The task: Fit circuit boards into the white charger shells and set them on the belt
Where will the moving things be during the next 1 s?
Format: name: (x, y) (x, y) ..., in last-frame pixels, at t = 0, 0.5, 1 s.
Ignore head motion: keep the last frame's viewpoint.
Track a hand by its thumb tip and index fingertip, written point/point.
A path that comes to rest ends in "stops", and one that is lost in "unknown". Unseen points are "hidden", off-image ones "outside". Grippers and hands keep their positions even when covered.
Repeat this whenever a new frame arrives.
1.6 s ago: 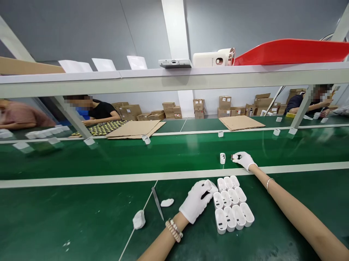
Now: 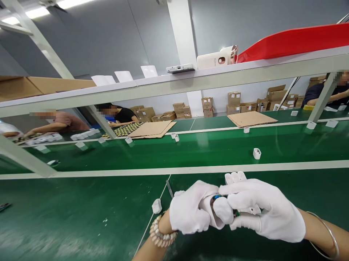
circuit board with white cap: (224, 209) (220, 210) (223, 190)
white charger shell: hidden (210, 210) (216, 192)
right hand: (230, 229)/(228, 221) (228, 225)/(221, 225) (235, 201)/(224, 201)

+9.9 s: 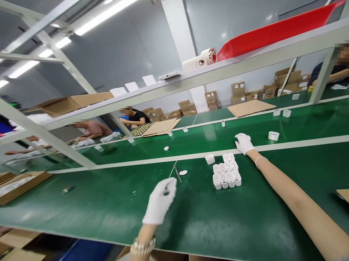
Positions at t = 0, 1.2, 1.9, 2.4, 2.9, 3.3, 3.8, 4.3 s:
white charger shell: (210, 159) (210, 159) (209, 158) (205, 159) (203, 156) (201, 155) (195, 164) (194, 166)
circuit board with white cap: (166, 148) (166, 148) (166, 148) (176, 144) (188, 139) (201, 146) (199, 161) (201, 166)
large white putty lump: (170, 186) hidden (178, 186) stops
left hand: (176, 186)/(178, 182) (180, 186)/(183, 183) (212, 159)/(210, 157) (207, 163)/(207, 159) (207, 158)/(207, 154) (203, 155)/(200, 147) (201, 158)/(199, 156) (201, 159)/(198, 157)

